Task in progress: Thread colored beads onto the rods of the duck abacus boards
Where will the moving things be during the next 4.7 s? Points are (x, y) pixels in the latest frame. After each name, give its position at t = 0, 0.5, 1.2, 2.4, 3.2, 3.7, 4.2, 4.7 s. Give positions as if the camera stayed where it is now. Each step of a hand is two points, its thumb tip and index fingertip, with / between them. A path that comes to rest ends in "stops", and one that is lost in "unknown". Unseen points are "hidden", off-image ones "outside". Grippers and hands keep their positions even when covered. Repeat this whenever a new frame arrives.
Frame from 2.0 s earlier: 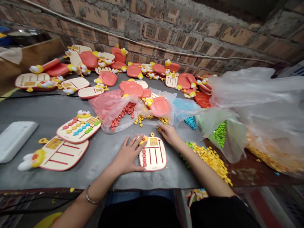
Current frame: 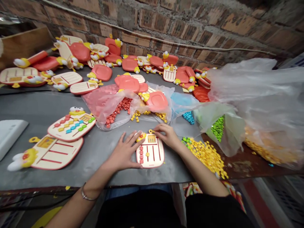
right hand: (155, 132)/(153, 133) (159, 147)/(158, 145) (147, 143)/(147, 143) (158, 142)/(157, 144) (143, 123)/(142, 124) (155, 136)/(154, 138) (149, 145)/(146, 145) (178, 120)/(177, 120)

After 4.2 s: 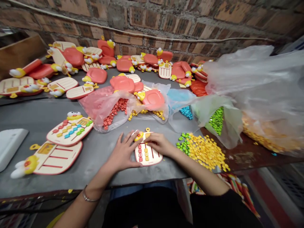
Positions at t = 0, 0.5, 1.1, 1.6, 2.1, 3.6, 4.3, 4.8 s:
left hand: (142, 165)/(143, 139) (142, 164)/(144, 140) (141, 163)/(144, 141) (142, 164)/(145, 144) stops
right hand: (147, 143)/(145, 144) (176, 117)/(174, 117) (178, 125)/(174, 122) (163, 133)/(160, 134) (156, 136)/(155, 139) (178, 126)/(174, 124) (156, 136)/(156, 139) (152, 146)/(149, 144)

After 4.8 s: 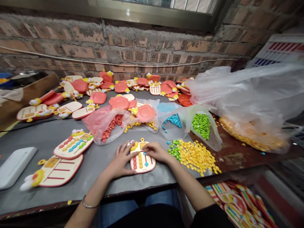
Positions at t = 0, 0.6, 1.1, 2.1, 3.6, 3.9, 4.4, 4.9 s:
green bead: hidden hidden hidden hidden (171, 147) (156, 145) (153, 164) (153, 164)
left hand: (136, 172)/(140, 152) (134, 170)/(139, 152) (143, 174)/(146, 155) stops
right hand: (145, 153)/(142, 151) (168, 143)/(164, 142) (149, 143)/(146, 143) (166, 132)/(165, 130) (165, 145)/(163, 142) (156, 143)/(152, 144) (158, 148)/(156, 145) (157, 143)/(154, 143)

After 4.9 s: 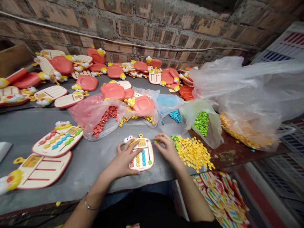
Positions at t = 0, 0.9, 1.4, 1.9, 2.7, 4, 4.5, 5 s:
green bead: (156, 142) (148, 157) stops
green bead: hidden hidden (168, 152) (160, 145) (148, 153) stops
green bead: hidden hidden hidden hidden (160, 147) (149, 150) stops
right hand: (156, 142)/(153, 141) (167, 147)/(165, 147) (168, 152)/(167, 150) (161, 146)/(158, 142) (161, 147)/(158, 146) (182, 137)/(181, 137) (174, 140)/(172, 140) (160, 145)/(157, 148)

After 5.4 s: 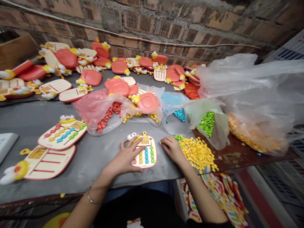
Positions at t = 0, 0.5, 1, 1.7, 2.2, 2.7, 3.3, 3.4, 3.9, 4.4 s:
duck abacus board: (144, 152) (144, 153) (145, 152) (154, 165) hidden hidden hidden hidden hidden hidden
duck abacus board: (148, 103) (148, 103) (148, 103) (148, 103) (148, 103) (148, 103) (148, 101) (148, 101) (158, 122) (149, 151)
yellow bead: (141, 162) (141, 162) (141, 162) (147, 172) hidden hidden hidden hidden hidden hidden
blue bead: (147, 161) (147, 161) (147, 161) (154, 176) hidden hidden hidden hidden hidden hidden
green bead: (153, 161) (153, 161) (153, 161) (161, 179) hidden hidden hidden hidden hidden hidden
green bead: (152, 156) (152, 156) (152, 156) (163, 177) hidden hidden hidden hidden hidden hidden
green bead: (152, 153) (152, 153) (152, 153) (164, 170) hidden hidden hidden hidden hidden hidden
green bead: (152, 148) (152, 148) (152, 148) (165, 164) hidden hidden hidden hidden hidden hidden
left hand: (142, 171)/(147, 147) (142, 172)/(146, 148) (140, 173)/(146, 148) (143, 176)/(147, 146) (142, 159)/(146, 148) (140, 156)/(144, 147) (137, 153)/(140, 145) (138, 153)/(140, 144) (135, 148)/(137, 139) (138, 150)/(139, 140)
right hand: (162, 143)/(160, 146) (151, 138)/(150, 142) (152, 140)/(149, 138) (166, 149)/(162, 148) unknown

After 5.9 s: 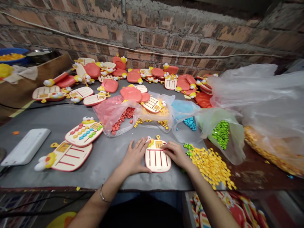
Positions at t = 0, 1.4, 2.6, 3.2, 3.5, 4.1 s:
red bead: (162, 148) (149, 165) stops
red bead: hidden hidden (164, 143) (161, 148) (150, 158) (150, 161)
right hand: (163, 149)/(161, 149) (128, 121)/(128, 122) (164, 144)/(163, 147) (160, 149)/(159, 148) (149, 157)/(144, 147) (167, 142)/(166, 142)

